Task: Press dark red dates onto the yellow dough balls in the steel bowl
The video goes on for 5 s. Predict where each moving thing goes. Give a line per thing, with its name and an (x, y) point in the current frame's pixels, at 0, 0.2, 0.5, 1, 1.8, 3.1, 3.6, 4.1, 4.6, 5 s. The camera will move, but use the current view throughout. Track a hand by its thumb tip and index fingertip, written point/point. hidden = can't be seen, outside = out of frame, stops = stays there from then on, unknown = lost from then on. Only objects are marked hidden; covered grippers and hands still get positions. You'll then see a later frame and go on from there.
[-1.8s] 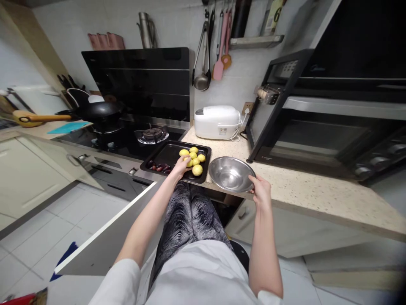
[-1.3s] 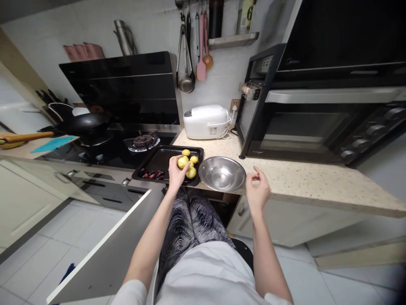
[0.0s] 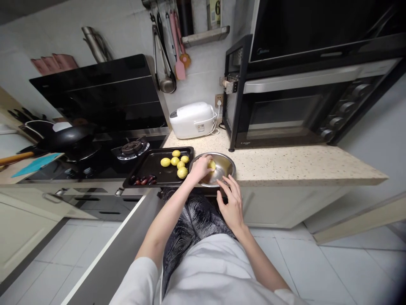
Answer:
yellow dough ball: (182, 173) (182, 173) (182, 173) (184, 172) (187, 167) (219, 168) stops
yellow dough ball: (181, 165) (181, 165) (181, 165) (181, 165) (181, 165) (181, 165) (181, 165) (182, 164) (187, 162) (203, 170)
left hand: (212, 170)/(215, 161) (209, 169)/(212, 161) (206, 168)/(208, 160) (187, 174)/(185, 165) (190, 171)/(186, 164) (217, 190)/(216, 188) (201, 181)/(203, 174) (185, 169)/(189, 163) (190, 166)/(188, 161) (204, 178)/(205, 171)
right hand: (221, 191)/(215, 181) (221, 192)/(216, 181) (221, 193)/(216, 181) (220, 196)/(216, 182) (224, 190)/(217, 180) (219, 168)/(217, 163) (225, 180)/(220, 174) (227, 194)/(219, 190) (229, 196)/(220, 193) (226, 197)/(218, 193)

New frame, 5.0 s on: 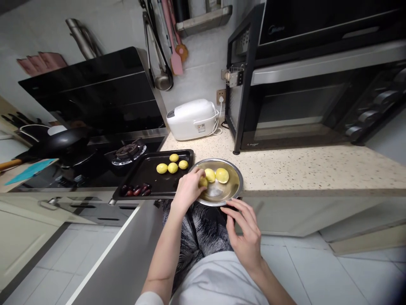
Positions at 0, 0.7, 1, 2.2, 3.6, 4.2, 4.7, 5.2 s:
yellow dough ball: (202, 181) (204, 182) (216, 189) stops
yellow dough ball: (173, 168) (173, 168) (171, 164) (201, 179) stops
yellow dough ball: (162, 168) (162, 168) (162, 168) (162, 168) (162, 168) (165, 169) (183, 173) (206, 190)
left hand: (204, 187)/(206, 179) (201, 180)/(203, 170) (179, 167)/(181, 160) (204, 184)/(204, 174) (191, 176)/(192, 169) (165, 174)/(168, 166) (187, 180)/(182, 171) (207, 197)/(212, 185)

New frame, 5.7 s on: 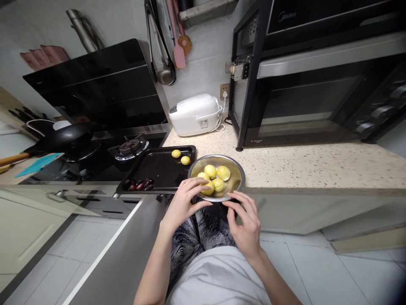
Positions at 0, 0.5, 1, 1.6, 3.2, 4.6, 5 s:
yellow dough ball: (185, 160) (185, 160) (185, 160) (185, 161) (214, 175) stops
yellow dough ball: (176, 153) (176, 153) (176, 153) (176, 153) (176, 153) (192, 143) (231, 162)
left hand: (211, 201)/(212, 189) (207, 197)/(214, 190) (208, 200)/(213, 188) (202, 206)/(210, 196) (178, 201)/(179, 194) unknown
right hand: (233, 207)/(223, 205) (224, 180)/(222, 179) (220, 171)/(216, 171) (186, 163)/(183, 161) (194, 160)/(188, 156) (192, 149)/(186, 140) (232, 168)/(224, 157)

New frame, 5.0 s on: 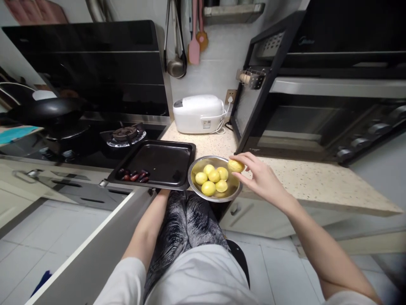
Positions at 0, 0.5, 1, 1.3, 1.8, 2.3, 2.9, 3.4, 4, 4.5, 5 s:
yellow dough ball: (235, 166) (229, 183) (224, 186) (222, 189) stops
right hand: (235, 171)/(229, 160) (228, 189)/(221, 179) (224, 194)/(220, 181) (225, 192)/(222, 185) (223, 193)/(220, 186) (225, 188)/(221, 183) (225, 187)/(219, 178) (233, 186)/(224, 179) (232, 182)/(221, 179) (223, 182)/(213, 173) (222, 187)/(213, 177)

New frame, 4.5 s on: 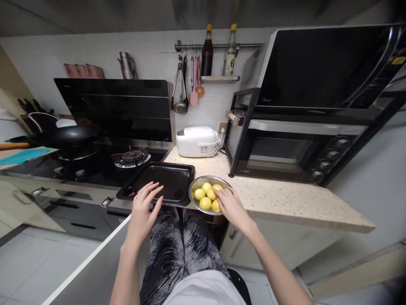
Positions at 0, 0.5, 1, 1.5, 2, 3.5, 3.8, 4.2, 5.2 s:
handful of dark red dates: (133, 194) (133, 194) (142, 192) (149, 190) (150, 191) (151, 183) (156, 181) (152, 194) (117, 200)
left hand: (161, 197)/(164, 188) (144, 198)/(148, 191) (156, 195)/(151, 188) (155, 195)/(151, 189) (154, 195)/(152, 193) (161, 183)/(154, 185) (166, 177)/(159, 180) (160, 189)/(158, 191) (122, 193)/(124, 196)
right hand: (219, 198)/(211, 191) (218, 202)/(210, 194) (219, 217)/(214, 211) (219, 219)/(213, 214) (219, 218)/(213, 214) (219, 219)/(214, 213) (219, 218)/(214, 213) (179, 200)/(173, 192) (174, 178)/(172, 176)

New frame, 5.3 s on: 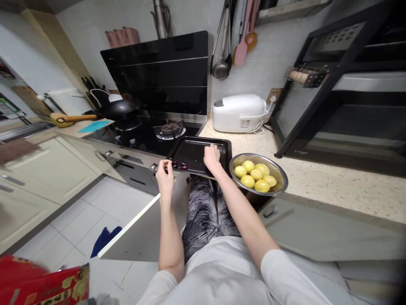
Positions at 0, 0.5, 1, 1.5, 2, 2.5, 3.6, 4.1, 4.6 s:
handful of dark red dates: (167, 168) (174, 170) (174, 173) (178, 172) (230, 192) (236, 193) (238, 196) (244, 205) (242, 205)
dark red date: hidden hidden hidden hidden hidden (249, 182) (261, 167) stops
dark red date: hidden hidden hidden hidden hidden hidden hidden (261, 188) (267, 172)
left hand: (169, 163)/(171, 165) (177, 161)/(178, 164) (170, 158)/(175, 162) (177, 159)/(179, 163) (229, 175)/(233, 174) (238, 179)/(241, 177) (243, 183)/(245, 185) (252, 192)/(254, 193) (253, 196)/(254, 193)
right hand: (210, 154)/(206, 152) (201, 160)/(196, 158) (185, 166)/(180, 162) (188, 163)/(183, 162) (231, 186)/(226, 180) (249, 185)/(247, 181) (261, 183)/(254, 179) (265, 189)/(262, 184) (270, 176)/(267, 172)

